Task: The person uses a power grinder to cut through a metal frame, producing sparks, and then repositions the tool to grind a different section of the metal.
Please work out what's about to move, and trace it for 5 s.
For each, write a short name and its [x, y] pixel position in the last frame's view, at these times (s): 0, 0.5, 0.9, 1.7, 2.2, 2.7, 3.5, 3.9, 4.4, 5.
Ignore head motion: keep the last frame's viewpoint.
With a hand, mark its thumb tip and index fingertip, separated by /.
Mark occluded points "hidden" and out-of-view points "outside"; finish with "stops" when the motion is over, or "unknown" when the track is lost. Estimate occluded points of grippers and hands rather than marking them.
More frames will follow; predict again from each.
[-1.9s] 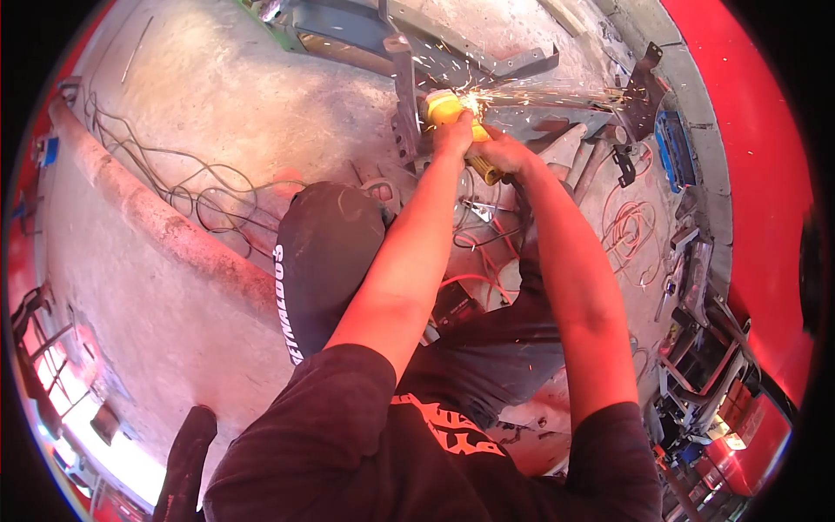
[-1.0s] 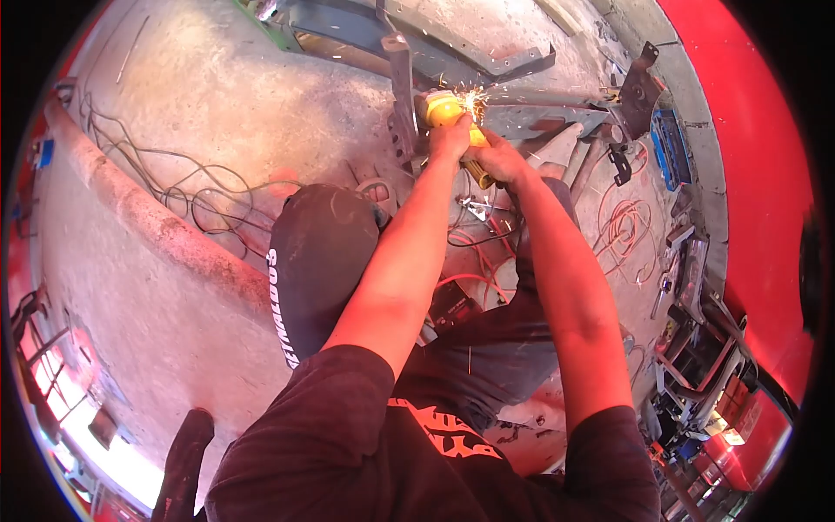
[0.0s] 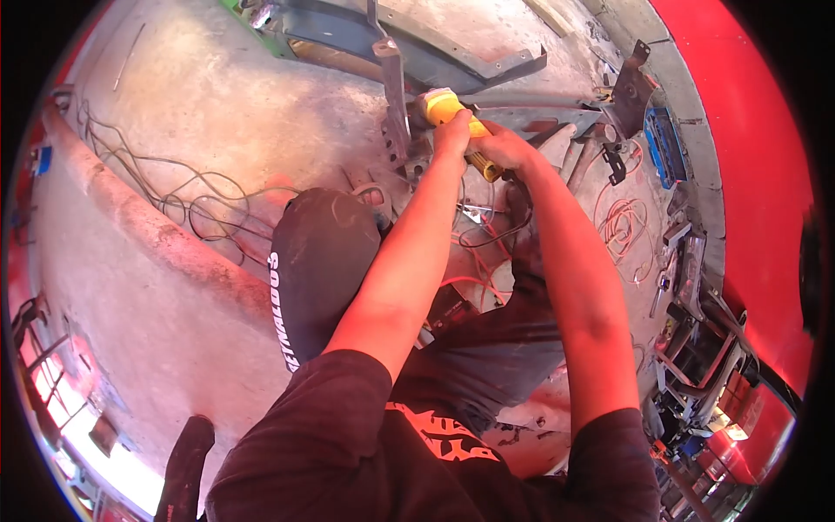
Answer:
yellow angle grinder: [458, 124] [450, 123] [454, 121] [454, 125] [465, 137] [456, 124] [454, 122] [469, 140] [463, 130] [455, 126]
left hand: [464, 111]/[463, 119] [453, 110]/[451, 116] [463, 111]/[461, 121] [462, 115]/[459, 128] [472, 126]/[462, 142] [461, 111]/[455, 127] [453, 111]/[453, 121] [480, 128]/[461, 144] [465, 119]/[458, 132] [457, 117]/[450, 131]
right hand: [464, 147]/[464, 132] [456, 142]/[454, 132] [459, 144]/[458, 131] [456, 153]/[458, 141] [469, 166]/[468, 151] [457, 149]/[459, 136] [454, 146]/[454, 135] [473, 169]/[471, 153] [463, 154]/[465, 141] [458, 151]/[461, 138]

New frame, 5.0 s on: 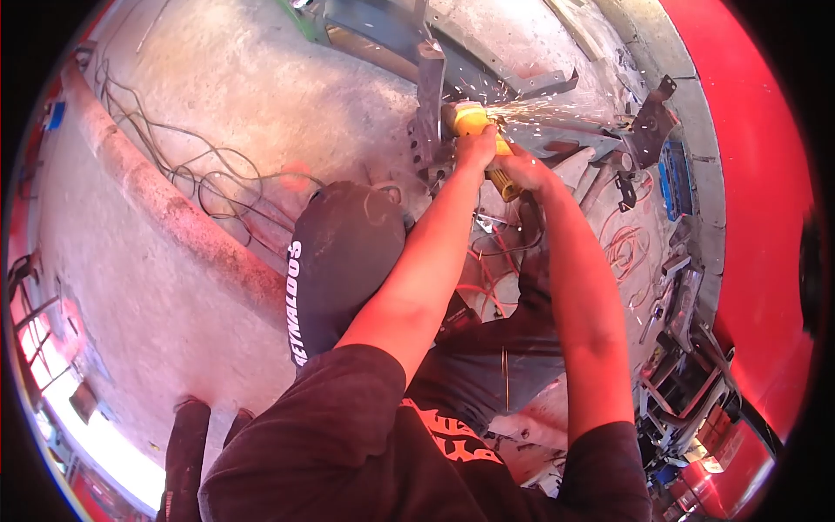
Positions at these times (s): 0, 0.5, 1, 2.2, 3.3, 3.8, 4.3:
yellow angle grinder: [483, 137] [478, 135] [481, 136] [483, 134] [487, 129] [483, 130] [493, 150]
left hand: [485, 128]/[475, 140] [482, 122]/[475, 135] [481, 124]/[476, 134] [484, 122]/[484, 130] [491, 118]/[483, 128] [487, 118]/[482, 127] [500, 138]/[487, 152]
right hand: [486, 163]/[487, 150] [480, 159]/[479, 145] [485, 162]/[486, 152] [483, 159]/[483, 152] [487, 152]/[488, 142] [481, 153]/[481, 145] [493, 179]/[494, 167]

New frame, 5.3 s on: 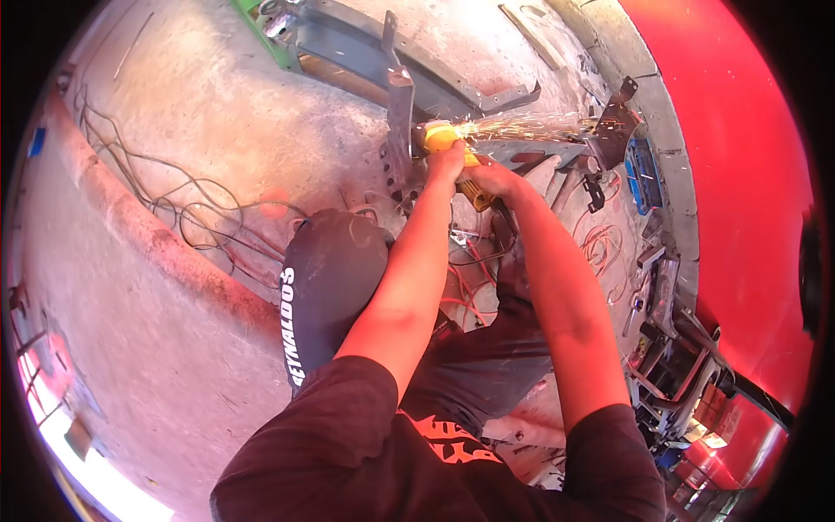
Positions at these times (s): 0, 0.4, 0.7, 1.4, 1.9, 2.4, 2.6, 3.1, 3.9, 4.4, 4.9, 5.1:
yellow angle grinder: [454, 153] [450, 150] [454, 153] [458, 164] [452, 155] [463, 167] [462, 163] [462, 169] [462, 170] [457, 157] [466, 173] [462, 168]
left hand: [457, 140]/[446, 154] [451, 140]/[445, 150] [454, 141]/[446, 153] [467, 151]/[449, 167] [456, 144]/[443, 160] [467, 157]/[454, 172] [469, 151]/[446, 168] [470, 157]/[446, 173] [472, 158]/[447, 175] [464, 145]/[444, 164] [476, 160]/[450, 178] [471, 152]/[442, 172]
right hand: [455, 176]/[452, 166] [450, 174]/[446, 162] [454, 177]/[457, 162] [460, 191]/[459, 175] [455, 181]/[454, 169] [464, 195]/[461, 181] [462, 189]/[460, 177] [463, 196]/[459, 181] [463, 199]/[459, 182] [458, 180]/[457, 169] [467, 203]/[463, 189] [462, 195]/[460, 178]

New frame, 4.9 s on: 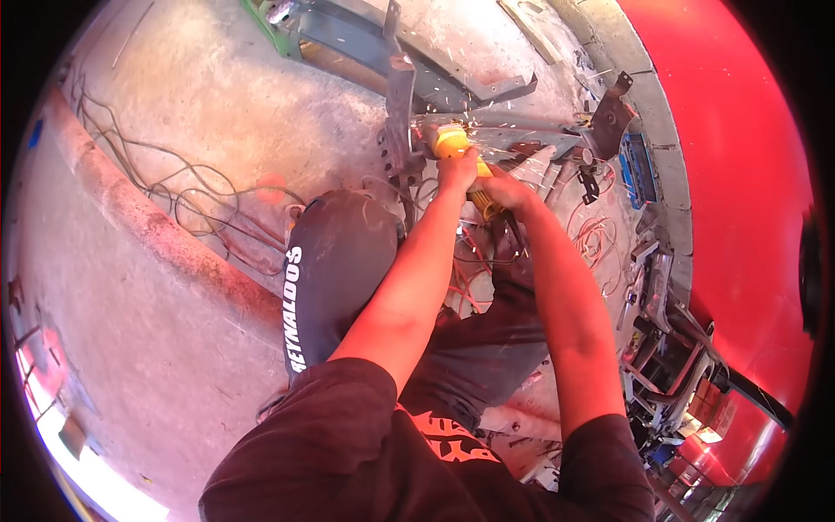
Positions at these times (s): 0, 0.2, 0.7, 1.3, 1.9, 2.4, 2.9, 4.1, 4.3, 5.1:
right hand: [466, 186]/[462, 173] [461, 178]/[458, 162] [467, 190]/[465, 177] [464, 191]/[477, 173] [458, 194]/[475, 172] [456, 190]/[468, 171] [455, 192]/[471, 170] [453, 184]/[469, 160] [451, 183]/[470, 159] [452, 184]/[476, 158]

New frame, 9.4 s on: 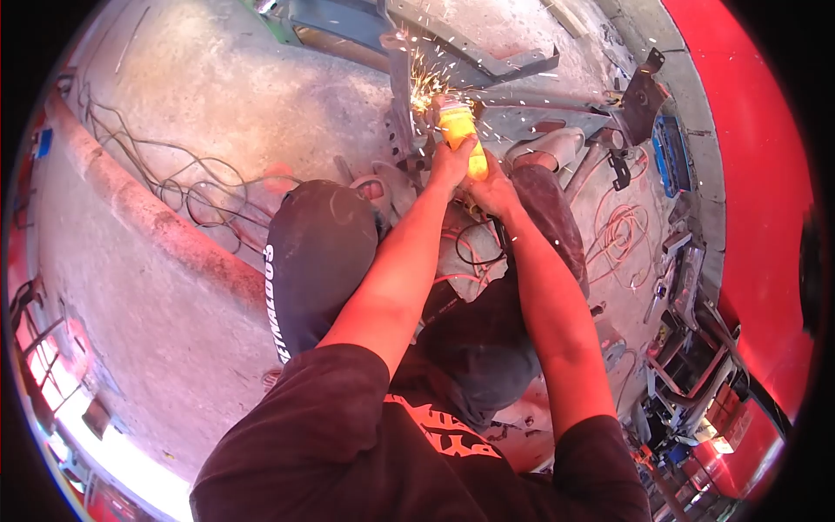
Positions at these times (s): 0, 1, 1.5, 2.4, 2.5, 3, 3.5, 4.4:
right hand: [456, 176]/[482, 149] [457, 172]/[481, 149] [459, 179]/[486, 155] [459, 180]/[472, 153] [463, 179]/[475, 154] [469, 185]/[480, 158] stops

